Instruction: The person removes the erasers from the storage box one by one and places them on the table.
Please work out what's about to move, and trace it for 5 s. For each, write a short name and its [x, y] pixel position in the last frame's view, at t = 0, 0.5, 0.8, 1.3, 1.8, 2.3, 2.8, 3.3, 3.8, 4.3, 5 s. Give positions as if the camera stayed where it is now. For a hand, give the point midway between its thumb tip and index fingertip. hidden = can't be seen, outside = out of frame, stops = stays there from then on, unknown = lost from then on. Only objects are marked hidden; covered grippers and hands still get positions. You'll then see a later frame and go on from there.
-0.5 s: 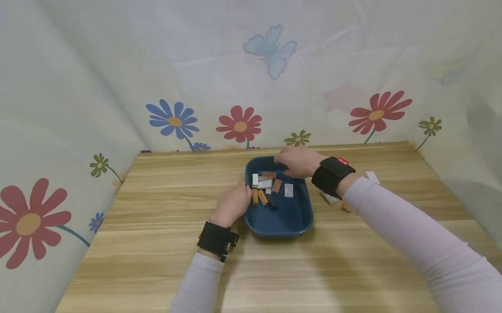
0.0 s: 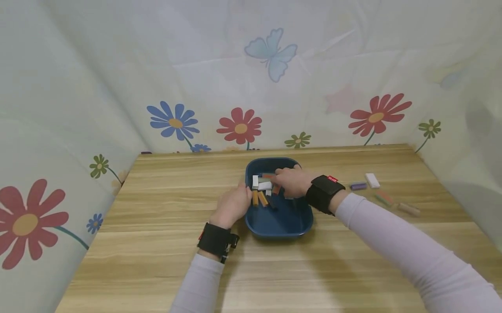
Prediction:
white eraser with small logo: [288, 194] [287, 196] [287, 197] [312, 182] [366, 215] [371, 228] stops
right hand: [282, 191] [286, 194] [287, 194] [312, 184] [364, 215] [369, 231] [368, 230] [351, 201] [303, 174] [279, 184] [279, 188]

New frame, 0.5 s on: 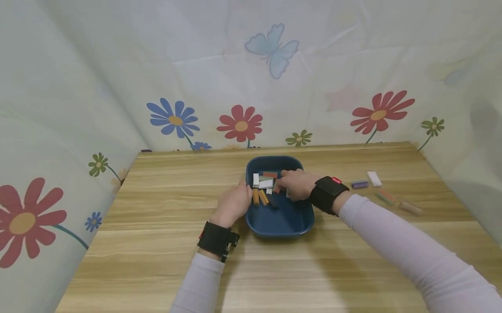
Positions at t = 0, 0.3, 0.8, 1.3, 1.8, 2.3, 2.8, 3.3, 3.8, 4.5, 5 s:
white eraser with small logo: [288, 195] [288, 195] [313, 181] [368, 214] [373, 227] stops
right hand: [287, 192] [288, 192] [313, 183] [366, 214] [371, 230] [370, 229] [353, 200] [304, 173] [279, 182] [280, 186] [280, 176]

